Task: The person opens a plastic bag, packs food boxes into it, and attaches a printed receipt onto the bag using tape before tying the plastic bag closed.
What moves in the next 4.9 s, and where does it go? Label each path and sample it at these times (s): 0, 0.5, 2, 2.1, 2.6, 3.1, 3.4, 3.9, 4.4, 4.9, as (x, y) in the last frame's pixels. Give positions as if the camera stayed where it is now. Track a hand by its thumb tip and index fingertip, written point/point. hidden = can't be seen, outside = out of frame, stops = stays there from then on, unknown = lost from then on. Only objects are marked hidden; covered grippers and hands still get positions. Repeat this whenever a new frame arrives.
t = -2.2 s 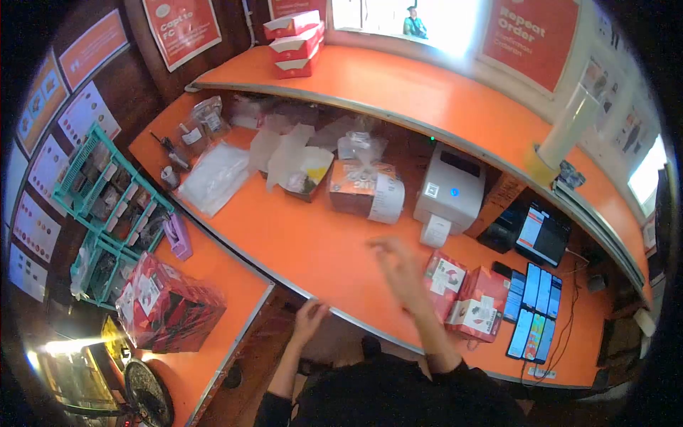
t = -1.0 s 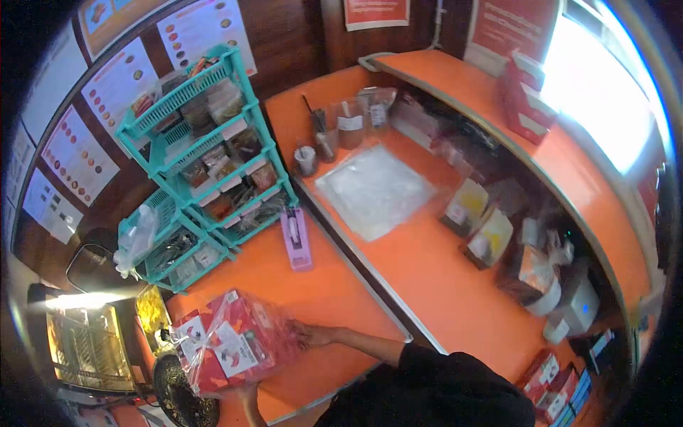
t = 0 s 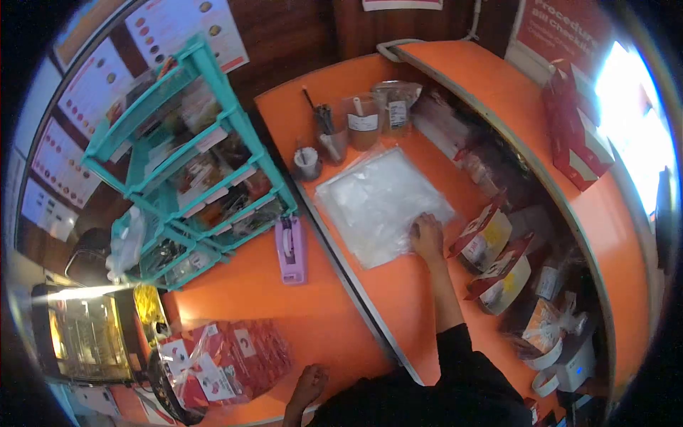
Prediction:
clear plastic bag: (381, 207) (376, 214) outside outside outside outside outside outside outside outside
left hand: (327, 374)/(324, 368) (335, 388)/(334, 380) outside outside outside/(232, 424) (305, 426)/(291, 405) outside outside outside outside
right hand: (412, 232)/(414, 225) (410, 220)/(411, 216) outside outside outside outside outside outside outside outside

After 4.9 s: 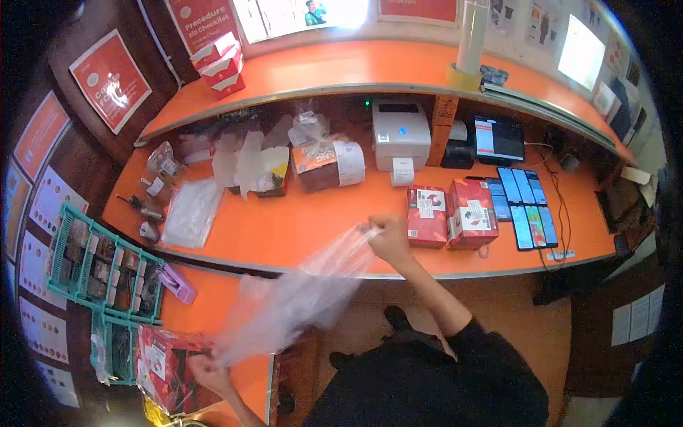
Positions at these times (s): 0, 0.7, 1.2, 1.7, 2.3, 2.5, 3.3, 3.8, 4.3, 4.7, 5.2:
clear plastic bag: (293, 299) (279, 293) (288, 263) (269, 273) (209, 312) (188, 310) (199, 308) stops
left hand: (232, 346)/(225, 346) (227, 335)/(218, 327) (228, 330)/(220, 322) (254, 331)/(248, 329) (243, 330)/(249, 325) (229, 319)/(233, 316) (390, 189)/(375, 178) (304, 146)/(291, 147) (289, 127)/(281, 125) (325, 140)/(314, 130) (342, 144)/(328, 130)
right hand: (347, 244)/(350, 241) (325, 261)/(314, 235) (355, 231)/(347, 216) (325, 224)/(327, 222) (362, 236)/(348, 231) (432, 208)/(411, 197) (462, 151)/(459, 145) (467, 146)/(462, 144) (467, 146)/(464, 145) (464, 146)/(461, 147) (468, 138)/(465, 139)

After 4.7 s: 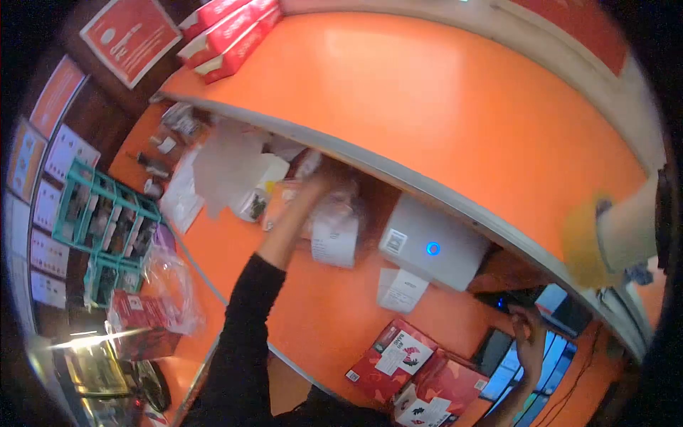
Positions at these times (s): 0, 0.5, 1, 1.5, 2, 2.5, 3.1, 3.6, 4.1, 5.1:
printed paper receipt: (532, 275) (532, 275) (532, 275) (532, 275) (531, 285) (519, 337) (516, 333) outside (229, 384) (200, 354)
left hand: (357, 174)/(353, 150) (377, 190)/(369, 158) (384, 185)/(373, 161) (454, 333)/(460, 330) (481, 330)/(498, 308) (471, 328)/(496, 295) (473, 326)/(496, 297) (494, 374)/(512, 341) (232, 421)/(198, 368) (214, 369)/(194, 352)
right hand: (516, 318)/(513, 310) (531, 310)/(529, 302) (543, 280)/(553, 272) (535, 268)/(545, 258) (527, 305)/(537, 281) (524, 370)/(518, 366) (503, 373)/(505, 361) outside/(512, 422) (211, 346)/(216, 333) (199, 330)/(199, 324)

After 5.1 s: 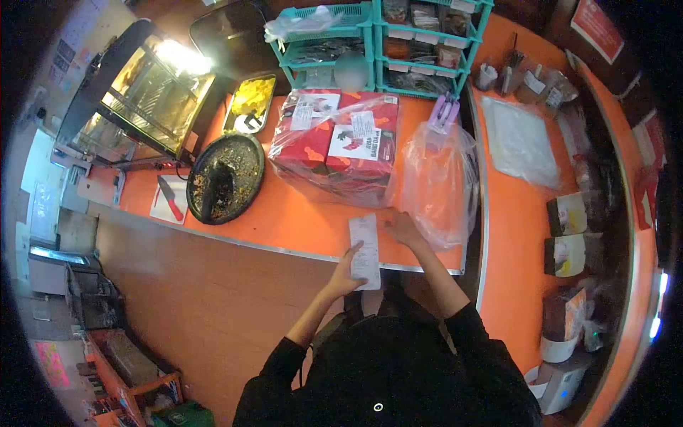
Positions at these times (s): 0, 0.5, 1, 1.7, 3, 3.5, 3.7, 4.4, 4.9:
clear plastic bag: (438, 187) (438, 187) (438, 187) (448, 204) (450, 195) stops
printed paper receipt: (365, 252) (397, 232) (395, 234) (402, 239) hidden (406, 219) stops
strip of clear tape: hidden hidden hidden hidden hidden (442, 152) (445, 157) (445, 160) (421, 204)
left hand: (367, 283)/(362, 244) (400, 256)/(395, 222) (395, 264)/(392, 225) (402, 261)/(401, 232) (420, 141)/(430, 148) (420, 128)/(438, 144) (439, 133)/(446, 142) (439, 145)/(439, 146) (399, 209)/(397, 201)
right hand: (384, 224)/(383, 215) (428, 215)/(429, 214) (397, 230)/(416, 210) (427, 246)/(443, 231) (450, 133)/(448, 138) (430, 164)/(430, 166) (434, 177)/(432, 181) (454, 174)/(453, 175) (438, 203)/(445, 211)

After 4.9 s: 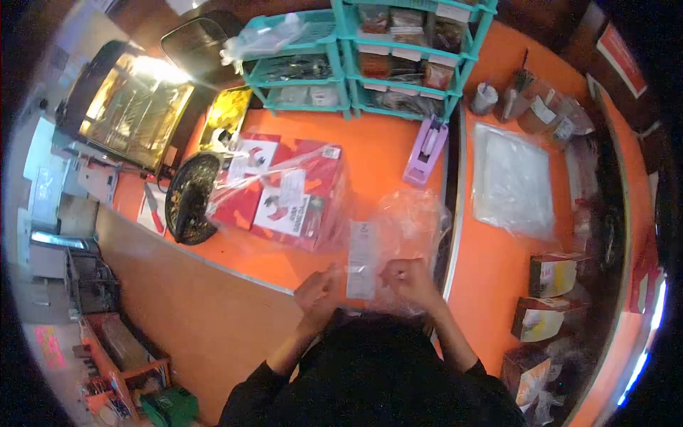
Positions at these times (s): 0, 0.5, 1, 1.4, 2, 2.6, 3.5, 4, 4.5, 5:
clear plastic bag: (408, 240) (408, 240) (408, 240) (408, 240) (408, 240) (408, 240) (400, 258) (373, 256) (351, 282) (347, 288)
printed paper receipt: (362, 259) (362, 259) (343, 279) (244, 257) (264, 206) (277, 204) (272, 199) stops
strip of clear tape: (361, 269) (359, 260) (340, 273) (234, 254) (254, 190) (267, 193) hidden hidden hidden hidden
left hand: (334, 274)/(333, 265) (335, 270)/(332, 263) (313, 271)/(311, 264) (193, 263)/(200, 250) (226, 184)/(224, 177) (232, 189)/(211, 165) (327, 306)/(329, 288) (344, 284)/(335, 264) (304, 278)/(301, 270) (294, 294)/(288, 267)
right hand: (382, 268)/(392, 275) (372, 258)/(385, 260) (352, 275)/(364, 280) (265, 277)/(273, 279) (278, 193)/(300, 201) (298, 202)/(333, 212) (366, 290)/(379, 285) (356, 265)/(349, 255) (364, 279)/(359, 265) (363, 289)/(368, 277)

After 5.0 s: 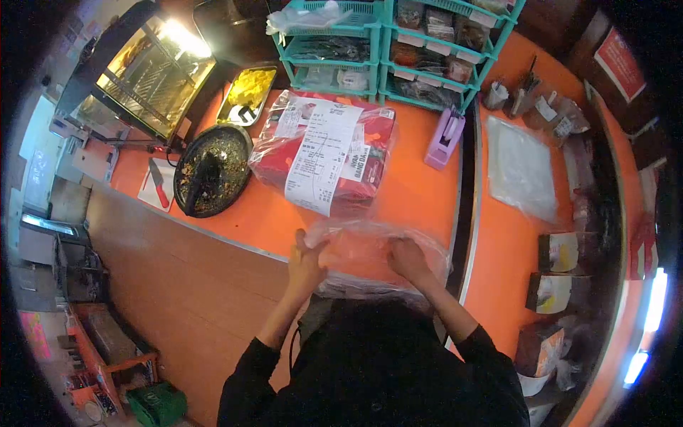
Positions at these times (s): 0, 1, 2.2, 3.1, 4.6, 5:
plastic-wrapped stack of red food boxes: (323, 153) (317, 154) (304, 158) (295, 119) (334, 233) (341, 234)
clear plastic bag: (374, 262) (366, 261) (363, 254) (385, 250) hidden hidden
printed paper receipt: (322, 156) (328, 158) (327, 157) (349, 57) (387, 263) (359, 291)
left hand: (321, 266)/(320, 235) (307, 258)/(309, 242) (317, 263)/(309, 240) (339, 227)/(334, 193) (315, 219)/(323, 212) (319, 201)/(333, 183)
right hand: (391, 263)/(394, 251) (351, 148)/(358, 124) (277, 106)/(293, 116) outside (355, 205)/(374, 221) (320, 241)/(352, 259)

